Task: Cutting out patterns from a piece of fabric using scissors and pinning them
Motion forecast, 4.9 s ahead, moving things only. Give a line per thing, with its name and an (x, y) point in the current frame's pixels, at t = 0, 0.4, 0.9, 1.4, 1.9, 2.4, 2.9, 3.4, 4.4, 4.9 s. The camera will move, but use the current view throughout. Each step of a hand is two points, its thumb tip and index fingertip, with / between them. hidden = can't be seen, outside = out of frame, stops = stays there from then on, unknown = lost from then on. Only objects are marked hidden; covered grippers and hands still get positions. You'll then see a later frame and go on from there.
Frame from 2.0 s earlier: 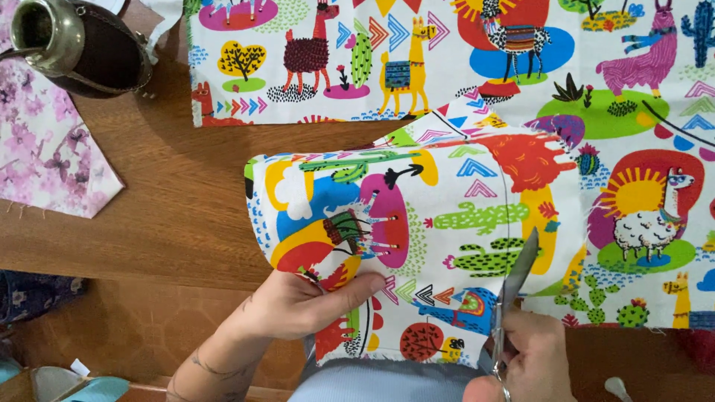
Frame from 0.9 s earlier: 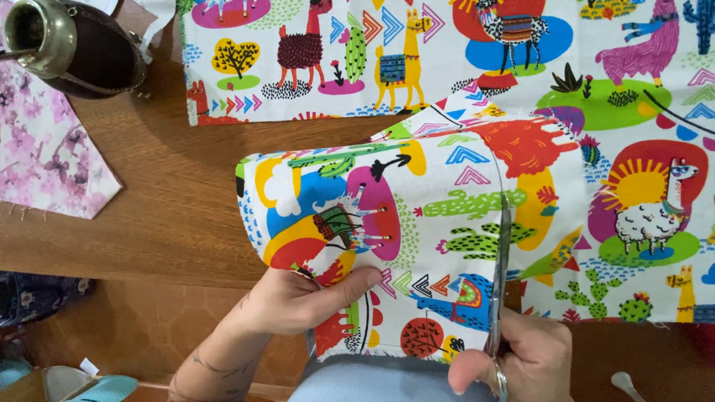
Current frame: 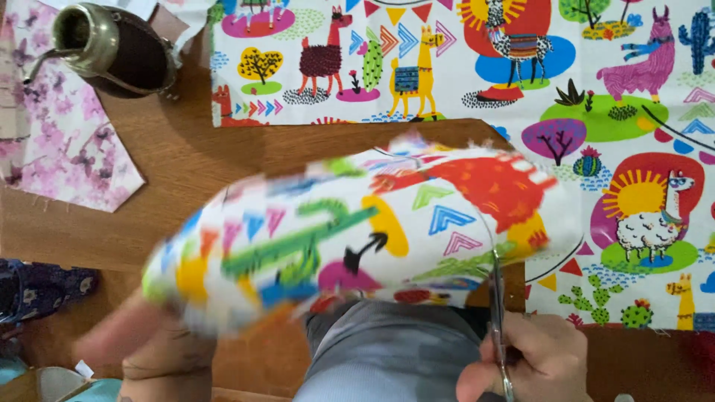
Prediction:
metal scissors: (497, 313) (506, 298) (500, 289) (500, 285) (500, 284) (522, 289) (514, 279) (514, 275) (535, 262) (563, 230)
llama-print fabric pattern piece: (346, 234) (392, 183) (384, 177) (380, 175) (385, 177) (411, 209) (407, 204) (407, 201) (418, 224) (413, 216)
left hand: (310, 242)/(338, 198) (356, 220)/(379, 177) (356, 214)/(374, 169) (354, 212)/(369, 176) (357, 213)/(372, 175) (374, 246)/(396, 208) (373, 243)/(395, 203) (374, 241)/(395, 198) (379, 260)/(408, 228) (375, 254)/(402, 216)
right hand: (450, 376)/(486, 364) (498, 381)/(490, 350) (476, 368)/(480, 343) (470, 370)/(485, 349) (454, 363)/(477, 351) (489, 375)/(473, 338) (469, 368)/(479, 335) (456, 350)/(481, 333) (491, 356)/(492, 332) (506, 297)/(511, 314)

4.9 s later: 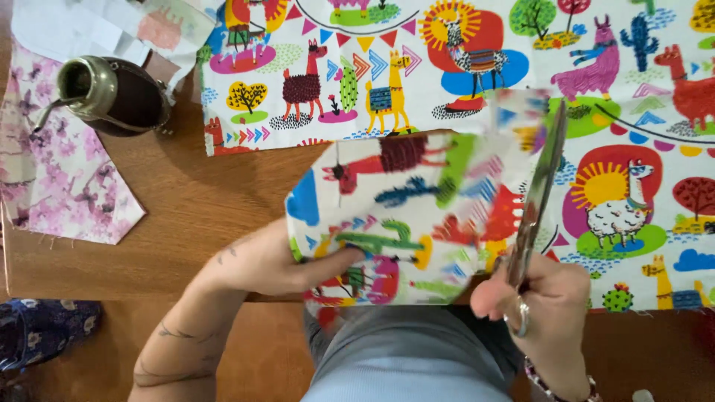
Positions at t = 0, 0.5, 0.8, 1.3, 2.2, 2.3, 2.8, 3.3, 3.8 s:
metal scissors: (530, 223) (672, 146) (633, 135) (592, 156) (523, 150) stops
llama-print fabric pattern piece: (391, 223) (337, 190) (317, 186) (317, 186) (333, 179) (328, 182) (361, 61) outside (373, 73)
narrow llama-print fabric scrap: (516, 168) (516, 168) (480, 194) (415, 251) outside outside stops
left hand: (356, 260)/(378, 223) (406, 177)/(371, 109) (503, 271)/(471, 241) (360, 277)/(396, 241) (279, 225)/(257, 196) (273, 215)/(262, 196) (238, 23)/(242, 5) outside (205, 73)/(227, 55)
right hand: (480, 290)/(490, 307) (603, 186)/(660, 215) (586, 188)/(640, 202) (562, 200)/(576, 148) outside (361, 20)/outside (454, 5)/(452, 3) outside (486, 34)/outside

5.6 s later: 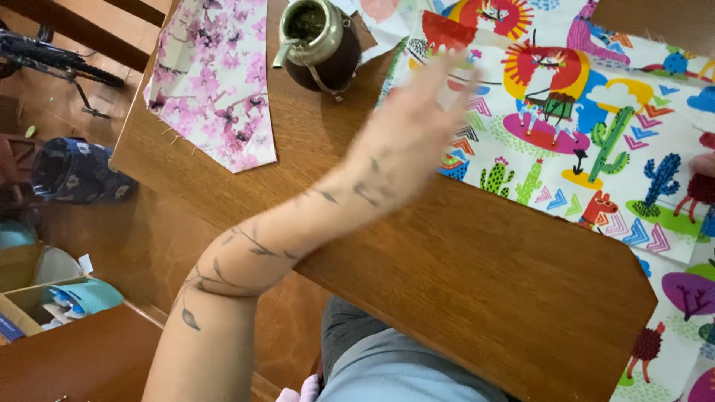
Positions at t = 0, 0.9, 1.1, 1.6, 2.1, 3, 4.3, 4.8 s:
llama-print fabric pattern piece: (564, 134) (562, 133) (551, 135) (562, 124) (561, 124) (559, 152) stops
left hand: (448, 135)/(474, 76) (528, 231)/(547, 124) (531, 233)/(556, 131) (551, 267)/(587, 158) (551, 266)/(588, 162) (567, 170)/(606, 94) (505, 183)/(534, 46) (506, 156)/(523, 47)

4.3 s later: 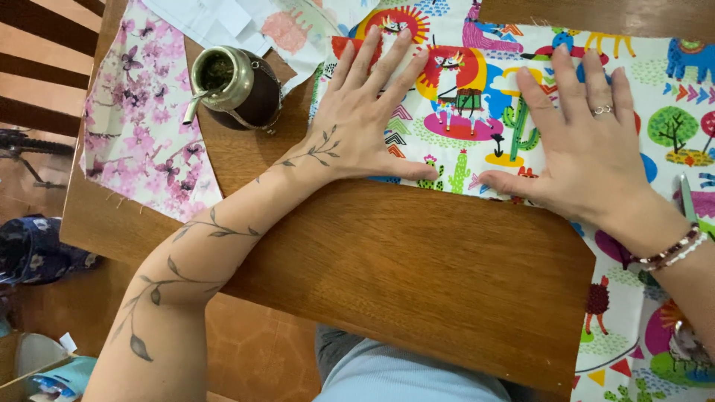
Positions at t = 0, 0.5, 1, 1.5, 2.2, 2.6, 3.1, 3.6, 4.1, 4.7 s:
left hand: (437, 178)/(428, 51) (432, 153)/(419, 54) (426, 180)/(402, 86) (390, 158)/(382, 85) (354, 216)/(366, 204) (454, 233)/(477, 212) (496, 230)/(539, 187) (491, 230)/(532, 183) (488, 233)/(533, 187) (463, 269)/(513, 186)
right hand: (486, 182)/(523, 71) (490, 182)/(522, 75) (491, 214)/(514, 105) (650, 200)/(682, 98) (580, 231)/(575, 205) (577, 243)/(566, 218) (602, 238)/(612, 196) (612, 233)/(598, 218) (608, 235)/(600, 223) (566, 228)/(572, 192)

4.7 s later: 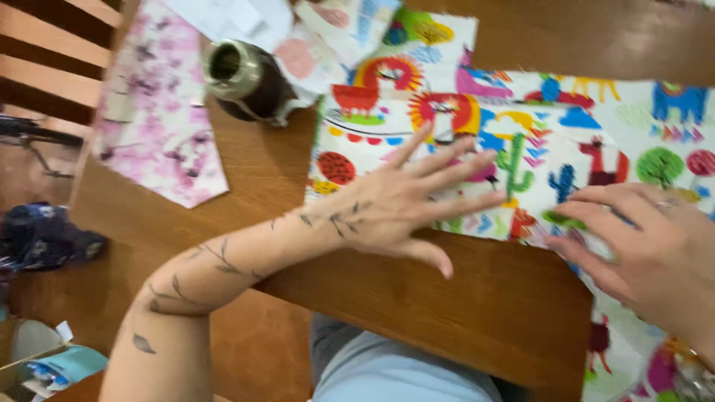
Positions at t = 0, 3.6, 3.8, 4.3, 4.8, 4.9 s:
left hand: (451, 277)/(503, 201) (554, 193)/(590, 141) (520, 279)/(536, 274) (502, 351)/(508, 344) (499, 330)/(507, 325) (504, 299)/(515, 290)
right hand: (554, 245)/(561, 210) outside outside (702, 333)/outside (683, 307)/outside (681, 258)/(699, 226)

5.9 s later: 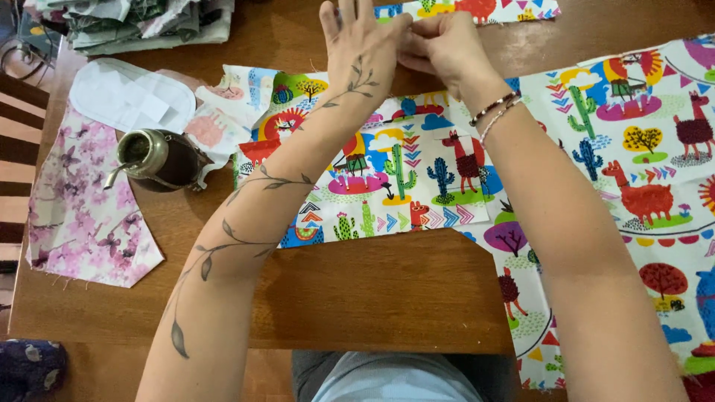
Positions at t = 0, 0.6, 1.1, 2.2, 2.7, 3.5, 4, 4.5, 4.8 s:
mate gourd with metal straw: (160, 160) (160, 160) (160, 160) (156, 163) (228, 277) (272, 324) (289, 104) (253, 13) (248, 4)
translucent plastic pin box: hidden (399, 26) (388, 40) (385, 29) stops
left hand: (390, 41)/(402, 26) (413, 36)/(400, 16) (400, 36)/(384, 18) (188, 184)/(84, 138) (201, 300)/(132, 227) (169, 347)/(211, 285) (303, 145)/(261, 68) (285, 20)/outside (288, 20)/outside

